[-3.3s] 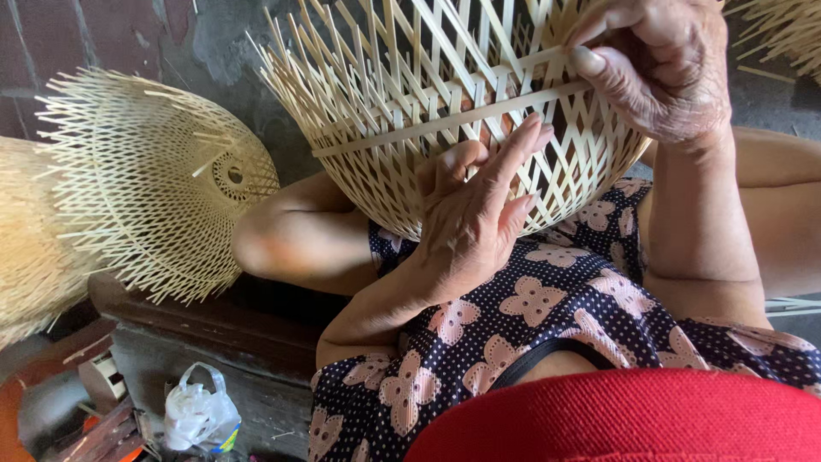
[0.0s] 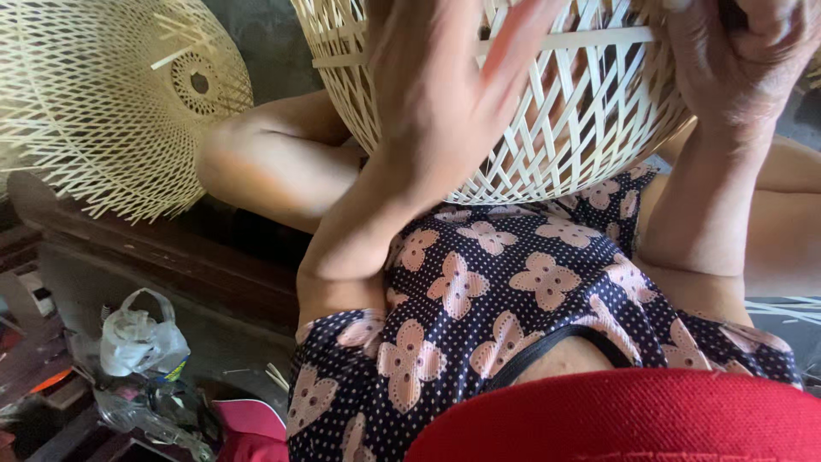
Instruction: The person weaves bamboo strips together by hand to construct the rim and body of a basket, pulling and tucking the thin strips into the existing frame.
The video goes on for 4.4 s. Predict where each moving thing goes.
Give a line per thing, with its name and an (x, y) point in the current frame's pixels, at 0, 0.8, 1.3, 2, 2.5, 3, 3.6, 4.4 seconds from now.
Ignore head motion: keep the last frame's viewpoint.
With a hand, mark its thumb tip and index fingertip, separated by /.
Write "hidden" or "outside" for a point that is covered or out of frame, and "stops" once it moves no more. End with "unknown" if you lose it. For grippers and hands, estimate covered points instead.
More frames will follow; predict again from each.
woven bamboo basket: (513, 83) (501, 69) (512, 69) (564, 58) (561, 53) (563, 61) (551, 61) (561, 51)
thin bamboo weaving strip: hidden hidden (611, 11) outside outside (734, 1) (721, 6) (659, 11)
left hand: (551, 46)/outside (560, 189)/(600, 124) (580, 58)/outside (609, 38)/outside (609, 38)/outside (602, 47)/outside (607, 47)/outside (613, 77)/outside
right hand: (693, 9)/(706, 8) (689, 14)/(697, 12) outside outside outside outside outside (720, 1)/(728, 7)

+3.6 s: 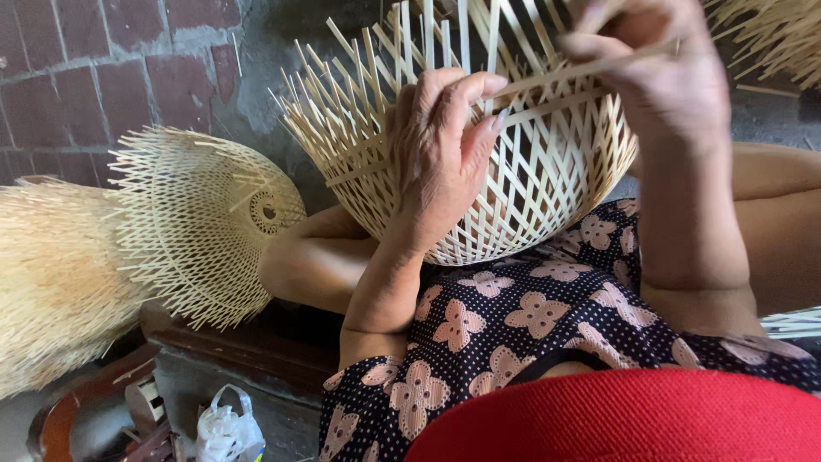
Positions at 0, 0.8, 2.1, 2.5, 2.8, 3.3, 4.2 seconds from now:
woven bamboo basket: (468, 135) (480, 125) (488, 129) (478, 129) stops
thin bamboo weaving strip: (577, 71) (543, 81) (543, 94) (531, 97) (535, 96) (532, 100) hidden
left hand: (506, 116)/(496, 84) (528, 132)/(497, 68) (520, 140)/(508, 97) (518, 143)/(508, 99) (524, 147)/(512, 108) (527, 146)/(510, 113) (529, 168)/(511, 129)
right hand: (573, 58)/(579, 54) (595, 59)/(609, 59) (563, 60)/(564, 57) (539, 78)/(543, 33) (537, 87)/(547, 51) (519, 84)/(513, 46) (509, 93)/(516, 46)

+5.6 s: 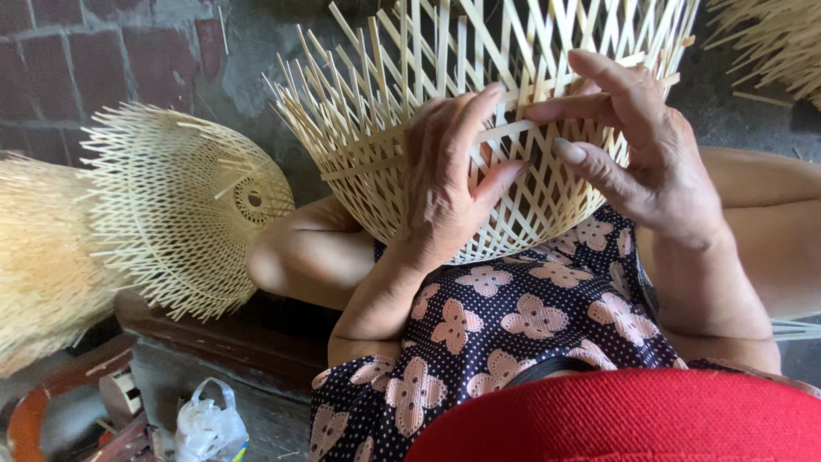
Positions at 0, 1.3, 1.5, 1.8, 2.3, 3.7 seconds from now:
woven bamboo basket: (481, 128) (507, 127) (503, 130) (493, 132) (487, 132) (495, 129)
thin bamboo weaving strip: (545, 90) (548, 100) (545, 100) (542, 99) (520, 109) (532, 105)
left hand: (523, 160)/(482, 96) (338, 139)/(319, 129) (426, 161)/(396, 138) (491, 141)/(472, 98) (495, 148)/(486, 105) (488, 148)/(486, 111)
right hand: (578, 157)/(589, 69) (762, 15)/outside (725, 12)/(687, 11) (731, 9)/outside (530, 79)/(539, 35) (640, 71)/(648, 60)

